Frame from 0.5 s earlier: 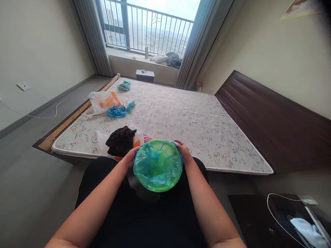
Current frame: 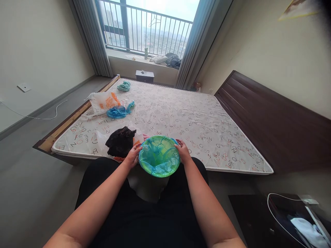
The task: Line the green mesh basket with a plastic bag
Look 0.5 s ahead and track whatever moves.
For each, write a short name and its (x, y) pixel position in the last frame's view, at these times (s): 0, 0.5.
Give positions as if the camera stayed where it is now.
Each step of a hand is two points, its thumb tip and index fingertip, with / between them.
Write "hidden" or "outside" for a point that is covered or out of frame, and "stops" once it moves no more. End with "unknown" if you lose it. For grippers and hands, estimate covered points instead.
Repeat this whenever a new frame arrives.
left hand: (143, 147)/(141, 144) (148, 152)/(148, 148)

